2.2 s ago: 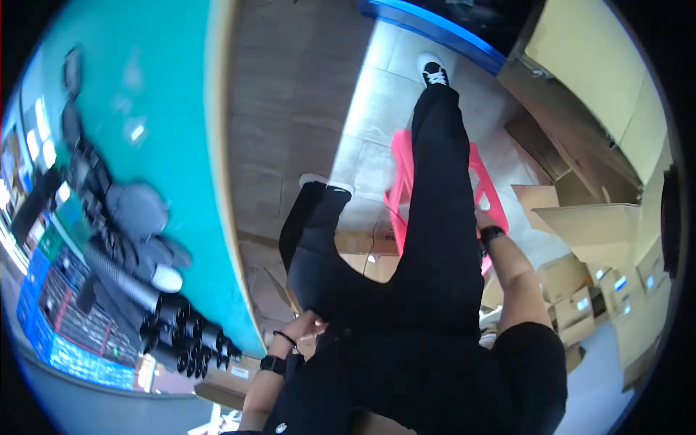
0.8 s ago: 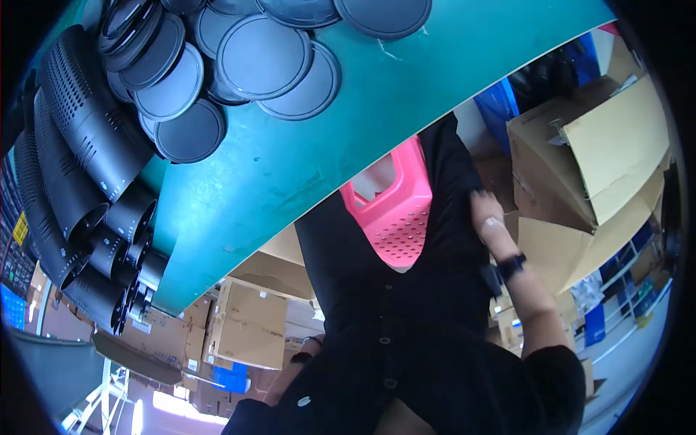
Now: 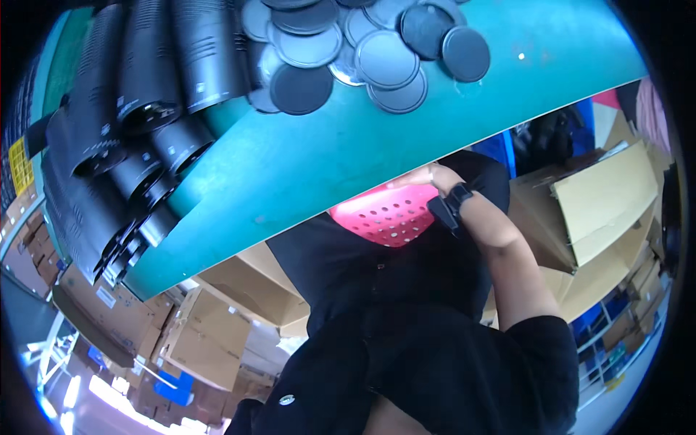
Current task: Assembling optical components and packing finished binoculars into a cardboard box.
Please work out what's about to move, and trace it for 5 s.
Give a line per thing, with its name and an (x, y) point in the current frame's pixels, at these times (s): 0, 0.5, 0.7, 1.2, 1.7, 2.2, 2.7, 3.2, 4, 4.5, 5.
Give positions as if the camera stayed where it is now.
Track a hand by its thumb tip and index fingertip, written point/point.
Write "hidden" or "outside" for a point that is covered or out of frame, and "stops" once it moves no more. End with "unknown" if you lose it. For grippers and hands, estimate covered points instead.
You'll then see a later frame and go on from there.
pink plastic stool: (386, 214) (379, 163) stops
left hand: (291, 317)/(289, 315) (287, 212)/(287, 207) (391, 220)/(397, 214) (503, 241)/(530, 222) (491, 230)/(503, 223) (495, 227)/(500, 203) (459, 245)/(469, 232) (545, 239)/(563, 223) (494, 176)/(511, 155) (512, 232)/(526, 210) (544, 242)/(556, 227)
right hand: (401, 188)/(397, 178) (544, 146)/(536, 168) (632, 137)/(618, 162) (599, 53)/(590, 78) (573, 27)/(555, 45) (575, 19)/(574, 54) unknown

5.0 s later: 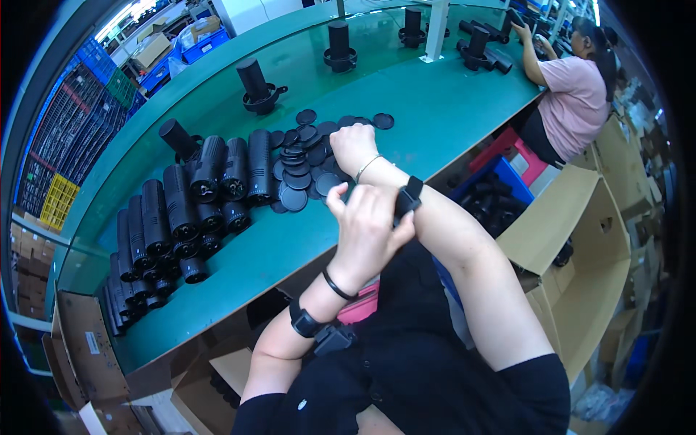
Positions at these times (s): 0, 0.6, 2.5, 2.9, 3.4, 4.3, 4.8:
black plastic tube housing: (208, 169) (207, 172) (256, 218) (254, 216) (254, 221) (252, 219) (264, 226)
round black end cap: hidden hidden (287, 136) (287, 206) (289, 215) (285, 184) (276, 196)
left hand: (405, 214)/(393, 195) (258, 152)/(248, 150) (275, 228)/(244, 208) (274, 238)/(252, 235) (274, 241)/(254, 240) (274, 228)/(240, 196) (281, 245)/(265, 200)
right hand: (340, 143)/(342, 146) (353, 140)/(363, 143) (286, 131)/(280, 133) (276, 217)/(263, 214) (275, 229)/(264, 225) (291, 179)/(283, 163) (285, 185)/(263, 190)

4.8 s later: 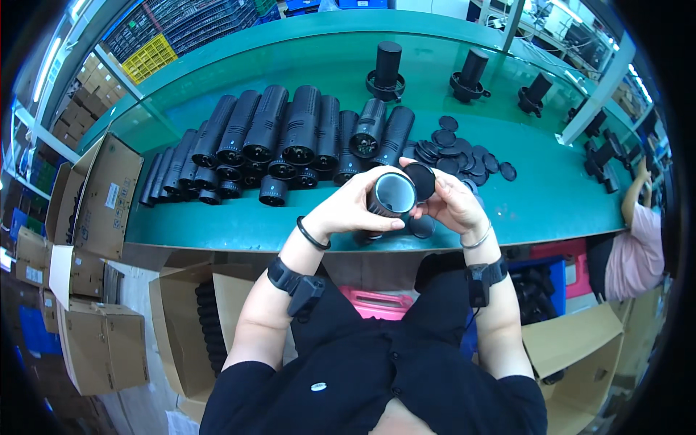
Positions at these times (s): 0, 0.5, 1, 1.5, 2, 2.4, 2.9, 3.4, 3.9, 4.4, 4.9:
black plastic tube housing: (388, 199) (395, 208) (377, 186) (388, 203) (378, 205) (375, 207) (390, 202) (399, 200) (385, 233) (371, 189) (359, 67)
round black end cap: (419, 182) (425, 182) (441, 168) (423, 193) (425, 194) (420, 197) (417, 203) (404, 207) (378, 225) (324, 163) hidden
left hand: (403, 228)/(409, 179) (408, 238)/(420, 192) (399, 208)/(391, 158) (425, 229)/(414, 170) (433, 215)/(418, 174) (432, 215)/(416, 178) (420, 213)/(410, 169) (417, 219)/(403, 159) (396, 236)/(383, 170) (304, 206)/(326, 164) (356, 237)/(357, 227)
right hand: (439, 180)/(406, 167) (443, 183)/(413, 165) (461, 177)/(432, 144) (430, 221)/(419, 174) (434, 216)/(418, 176) (428, 220)/(416, 179) (420, 208)/(409, 179) (412, 199)/(396, 181) (388, 214)/(373, 199) (409, 230)/(407, 154) (363, 74)/(371, 58)

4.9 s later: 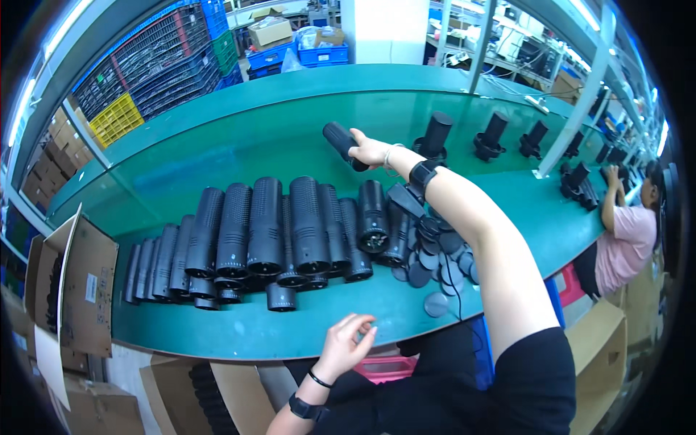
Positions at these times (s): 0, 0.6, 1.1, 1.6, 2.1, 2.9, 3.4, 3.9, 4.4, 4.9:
black plastic tube housing: (346, 146) (425, 166) stops
black plastic tube housing: (373, 216) (372, 211) (408, 288) (406, 287) (426, 296) (423, 303) (426, 314) (433, 316) (442, 305) (459, 217)
black plastic tube housing: (309, 225) (309, 225) (309, 225) (309, 225) (309, 225) (309, 225) (309, 225) (309, 225) (309, 225) (324, 184)
round black end cap: (436, 304) (436, 304) (436, 304) (433, 303) (448, 253) (435, 274) (437, 275) (428, 290) (422, 292) (410, 160)
left hand: (373, 329)/(372, 320) (366, 318)/(368, 310) (409, 297)/(377, 245) (402, 288)/(373, 250) (420, 303)/(400, 262) (438, 298)/(419, 251) (453, 293)/(424, 255) (432, 297)/(409, 249) (434, 299)/(406, 246) (360, 180)/(355, 163)
right hand: (348, 151)/(351, 130) (367, 171)/(373, 174) (436, 282)/(439, 267) (440, 310)/(424, 292) (470, 238)/(438, 228) (447, 293)/(430, 259) (453, 285)/(433, 263) (433, 286)/(415, 269) (427, 287)/(408, 276) (432, 248)/(424, 196)

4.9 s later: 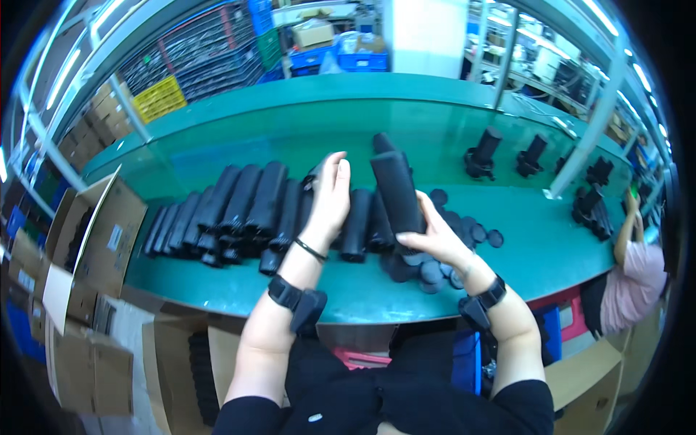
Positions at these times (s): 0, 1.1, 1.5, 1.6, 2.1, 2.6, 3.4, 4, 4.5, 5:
black plastic tube housing: (398, 201) (359, 157) (356, 172) stops
black plastic tube housing: (316, 174) (325, 189) (308, 216) (314, 227) (335, 262) (338, 260) (345, 269) (341, 260) (331, 261) (340, 261)
round black end cap: hidden hidden hidden (410, 255) (404, 248) (410, 250) (377, 286) (402, 255) (401, 236) (392, 238)
left hand: (344, 173)/(344, 159) (304, 181)/(332, 182) (311, 223)/(331, 216) (326, 244)/(332, 223) (351, 284)/(333, 251) (357, 281)/(334, 241) (351, 293)/(339, 280) (347, 283)/(338, 265) (347, 272)/(324, 232) (359, 280)/(343, 241)
right hand: (398, 238)/(402, 192) (357, 165)/(363, 148) (416, 270)/(414, 253) (409, 276)/(405, 251) (407, 256)/(399, 239) (417, 250)/(396, 224) (379, 300)/(364, 280) (414, 240)/(380, 233) (421, 224)/(393, 207) (413, 240)/(387, 211)

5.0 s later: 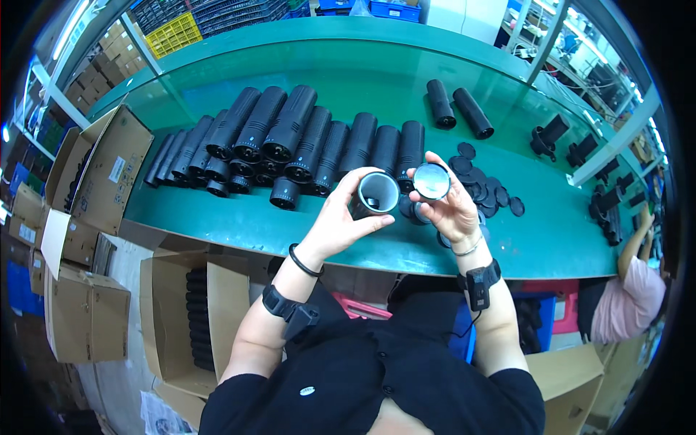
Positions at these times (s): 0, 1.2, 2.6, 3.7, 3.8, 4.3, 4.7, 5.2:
round black end cap: (432, 181) (412, 200) (403, 202) (396, 203) (397, 202) (400, 203) (397, 205) (454, 174)
left hand: (391, 221)/(379, 174) (422, 225)/(405, 179) (409, 219)/(398, 182) (404, 215)/(393, 182) (406, 215)/(393, 181) (409, 216)/(397, 184) (408, 218)/(396, 184) (401, 228)/(381, 182)
right hand: (456, 187)/(429, 152) (419, 224)/(412, 181) (413, 224)/(396, 185) (404, 228)/(393, 182) (404, 225)/(394, 181) (412, 223)/(393, 184) (410, 225)/(396, 186) (460, 198)/(458, 157)

